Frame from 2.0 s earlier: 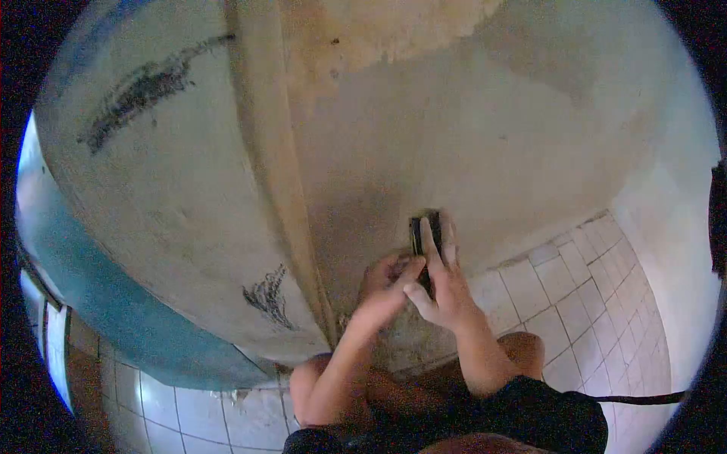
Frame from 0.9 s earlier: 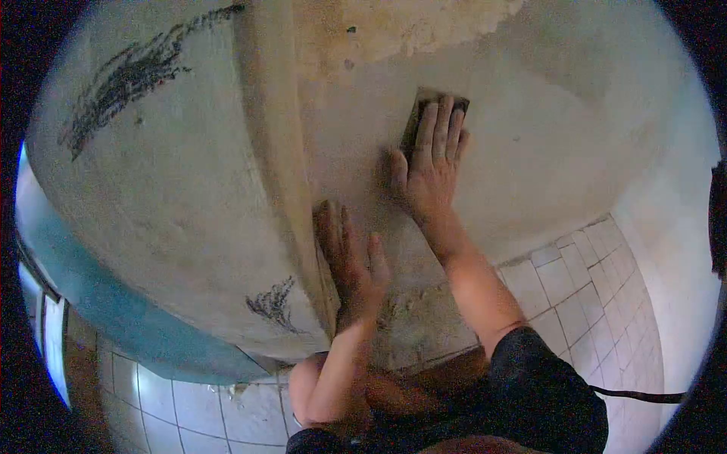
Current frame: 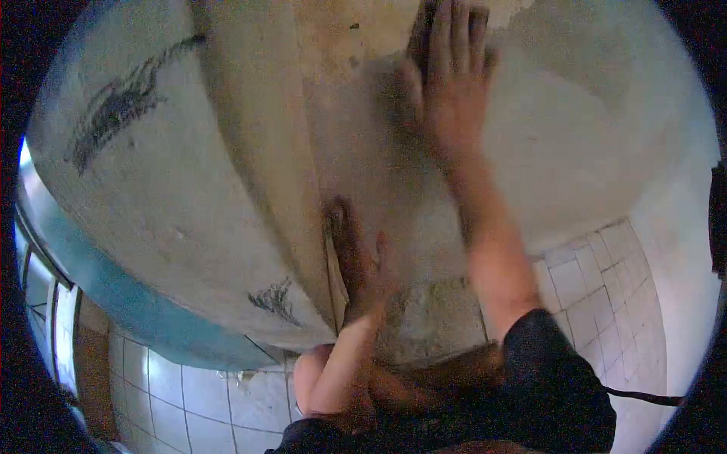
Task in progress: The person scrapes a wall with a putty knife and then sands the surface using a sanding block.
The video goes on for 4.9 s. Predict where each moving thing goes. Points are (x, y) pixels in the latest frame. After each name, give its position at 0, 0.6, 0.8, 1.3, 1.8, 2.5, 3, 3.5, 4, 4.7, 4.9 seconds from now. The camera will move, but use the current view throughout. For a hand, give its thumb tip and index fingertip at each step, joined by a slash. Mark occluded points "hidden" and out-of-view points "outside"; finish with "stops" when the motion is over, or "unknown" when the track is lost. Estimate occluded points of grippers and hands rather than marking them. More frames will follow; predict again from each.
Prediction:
black sanding pad: (445, 39) (417, 64) (405, 170) (383, 104) (371, 70) (388, 50) (346, 173) (347, 83) (385, 80) (453, 78) (430, 201)
left hand: (381, 236)/(348, 209) (381, 237)/(343, 209) (385, 239)/(346, 208) (380, 287)/(340, 230) (369, 286)/(353, 232) (369, 295)/(341, 237) (371, 290)/(334, 224) (368, 285)/(333, 223) (379, 286)/(331, 223) (390, 267)/(361, 216) (395, 269)/(375, 218)
right hand: (392, 88)/(433, 33) (376, 112)/(401, 57) (366, 162)/(394, 111) (344, 143)/(370, 84) (330, 129)/(344, 73) (356, 89)/(376, 31) (320, 183)/(324, 128) (317, 116)/(325, 55) (343, 123)/(366, 70) (422, 123)/(440, 80) (414, 195)/(425, 162)

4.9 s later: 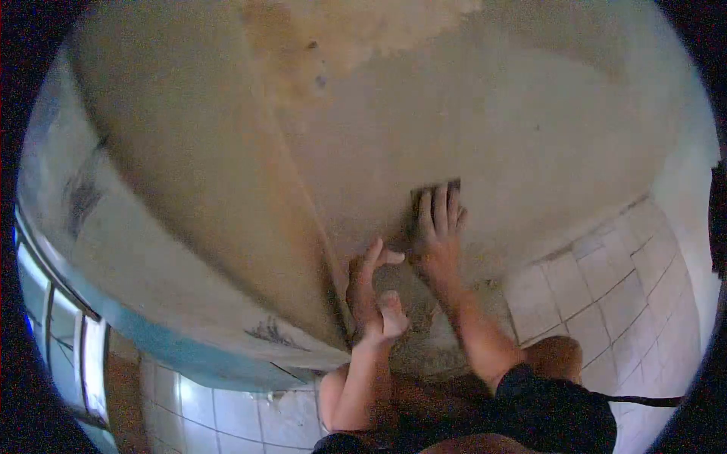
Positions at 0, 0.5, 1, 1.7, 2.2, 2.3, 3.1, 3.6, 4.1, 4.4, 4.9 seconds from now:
black sanding pad: (436, 211) (439, 146) (432, 230) (446, 150) (436, 185) (459, 57) (481, 264) (483, 263) (394, 102) (378, 97) (363, 180)
left hand: (398, 290)/(375, 238) (391, 292)/(376, 243) (390, 280)/(370, 234) (412, 297)/(393, 247) (421, 295)/(412, 252) (437, 310)/(426, 254) (465, 282)/(452, 267) (496, 282)/(464, 267) (419, 119)/(383, 83) (413, 114)/(379, 75) (387, 182)/(357, 156)
right hand: (420, 206)/(425, 171) (421, 184)/(427, 141) (411, 250)/(414, 225) (427, 194)/(427, 165) (428, 163)/(434, 131) (444, 84)/(443, 46) (489, 283)/(486, 258) (505, 264)/(503, 241) (546, 250)/(548, 227) (534, 254)/(539, 229) (516, 251)/(524, 225)

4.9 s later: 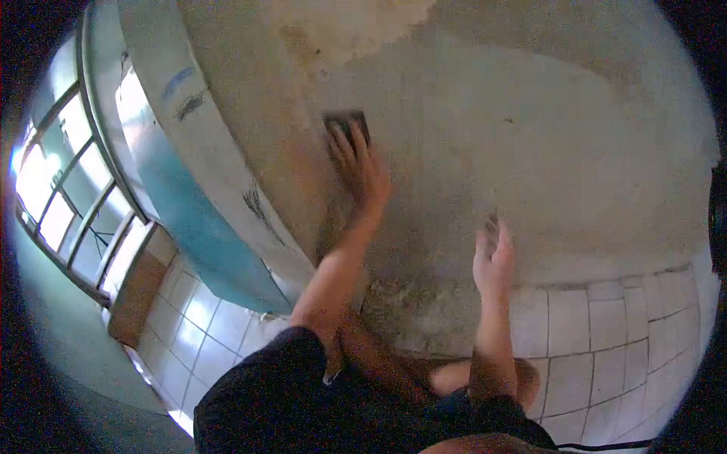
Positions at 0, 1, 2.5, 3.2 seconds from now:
black sanding pad: (349, 136) (355, 154) (336, 40) (361, 34)
left hand: (368, 142)/(346, 120) (371, 148)/(351, 128) (380, 70)/(354, 42) (419, 117)/(404, 87)
right hand: (479, 233)/(497, 214) (452, 204)/(463, 178) (453, 215)/(461, 188) (451, 215)/(457, 188)

